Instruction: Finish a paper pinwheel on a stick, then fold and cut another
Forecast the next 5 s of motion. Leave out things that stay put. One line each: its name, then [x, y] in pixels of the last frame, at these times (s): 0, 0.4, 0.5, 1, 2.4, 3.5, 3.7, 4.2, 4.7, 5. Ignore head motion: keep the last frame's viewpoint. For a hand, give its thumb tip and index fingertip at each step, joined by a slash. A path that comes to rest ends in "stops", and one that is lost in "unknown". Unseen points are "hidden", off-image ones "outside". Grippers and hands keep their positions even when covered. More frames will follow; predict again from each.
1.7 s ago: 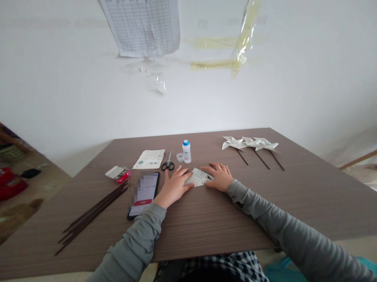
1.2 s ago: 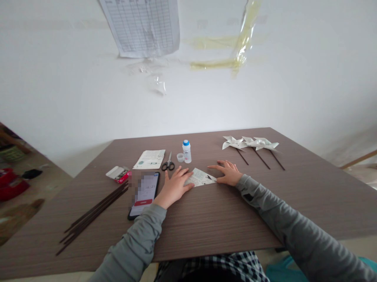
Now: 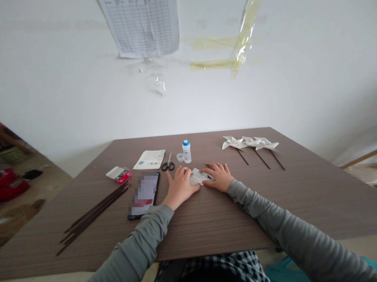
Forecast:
left hand: [198, 185]/[196, 177] [194, 186]/[193, 175] [192, 187]/[192, 176] [181, 189]/[186, 177] [195, 185]/[194, 176] [193, 186]/[193, 177] [193, 185]/[192, 175] [193, 185]/[191, 175] [190, 185]/[190, 176] [188, 185]/[190, 176]
right hand: [202, 183]/[197, 172] [203, 183]/[198, 172] [203, 183]/[198, 172] [204, 183]/[199, 172] [202, 185]/[199, 172] [220, 181]/[212, 169] [221, 181]/[211, 170] [209, 182]/[204, 172] stops

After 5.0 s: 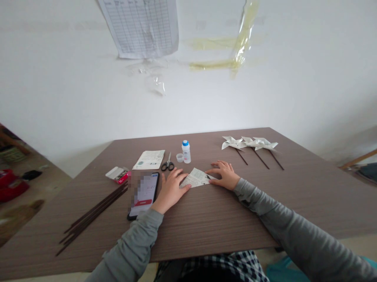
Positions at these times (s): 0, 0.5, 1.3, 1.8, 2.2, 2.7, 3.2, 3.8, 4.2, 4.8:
square of newspaper: [197, 178] [197, 178] [198, 177] [197, 179] [197, 178] [197, 179] [197, 179] [197, 179] [197, 180] [200, 186]
left hand: [187, 185]/[189, 176] [187, 185]/[189, 178] [185, 181]/[188, 178] [186, 183]/[188, 183] [186, 185]/[188, 182] [185, 182]/[188, 184] [187, 188]/[187, 185] [183, 176]/[186, 183] [185, 181]/[187, 186] [187, 192]/[187, 184]
right hand: [207, 182]/[203, 173] [208, 181]/[203, 173] [210, 181]/[207, 177] [209, 181]/[206, 177] [210, 181]/[206, 177] [210, 180]/[206, 178] [209, 180]/[207, 178] [208, 173]/[211, 180] [208, 172]/[214, 182] [210, 180]/[213, 183]

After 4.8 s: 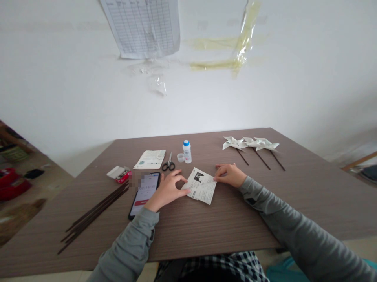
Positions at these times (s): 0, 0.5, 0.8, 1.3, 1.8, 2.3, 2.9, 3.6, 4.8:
left hand: [187, 192]/[187, 184] [188, 193]/[187, 183] [190, 191]/[189, 181] [191, 192]/[192, 181] [188, 187]/[186, 175] [194, 188]/[194, 177] [193, 188]/[193, 176] [192, 190]/[197, 179] [196, 188]/[196, 182]
right hand: [211, 180]/[214, 183] [214, 185]/[210, 183] [209, 184]/[208, 185] [213, 185]/[202, 176] [213, 189]/[206, 176] [206, 186]/[209, 180] [212, 186]/[200, 183] [209, 186]/[203, 182] [207, 193]/[203, 182]

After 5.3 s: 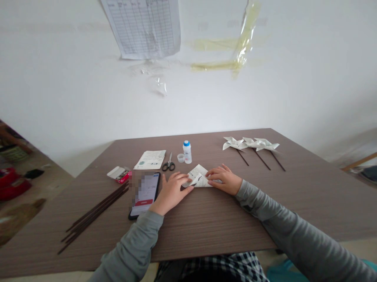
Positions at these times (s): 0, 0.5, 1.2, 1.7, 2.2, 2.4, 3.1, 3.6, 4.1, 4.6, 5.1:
left hand: [192, 186]/[193, 182] [190, 183]/[191, 182] [185, 182]/[192, 182] [186, 183]/[193, 182] [184, 182]/[193, 177] [184, 181]/[192, 180] [188, 183]/[193, 181] stops
right hand: [206, 184]/[204, 185] [208, 179]/[210, 184] [209, 177]/[205, 177] [209, 179]/[205, 177] [211, 175]/[206, 175] [210, 175]/[205, 175] [209, 178]/[205, 177] stops

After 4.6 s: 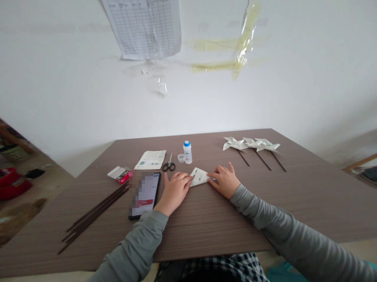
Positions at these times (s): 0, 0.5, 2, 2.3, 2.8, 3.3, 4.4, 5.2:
left hand: [188, 181]/[195, 180] [188, 181]/[196, 180] [190, 180]/[197, 178] [192, 179]/[196, 179] [193, 178]/[195, 178] [193, 177]/[196, 178] [196, 177]/[202, 173] [199, 179]/[202, 172]

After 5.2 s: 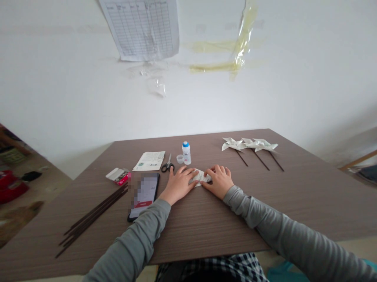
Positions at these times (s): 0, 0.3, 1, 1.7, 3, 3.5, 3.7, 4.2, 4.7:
left hand: [197, 180]/[200, 173] [196, 180]/[200, 173] [195, 181]/[198, 174] [195, 182]/[198, 175] [199, 184]/[197, 173] [188, 187]/[191, 177] [184, 188]/[188, 179] [178, 190]/[185, 181] [175, 192]/[184, 175]
right hand: [202, 181]/[203, 177] [204, 181]/[204, 175] [214, 180]/[211, 172] [222, 179]/[213, 172] [203, 183]/[203, 173] stops

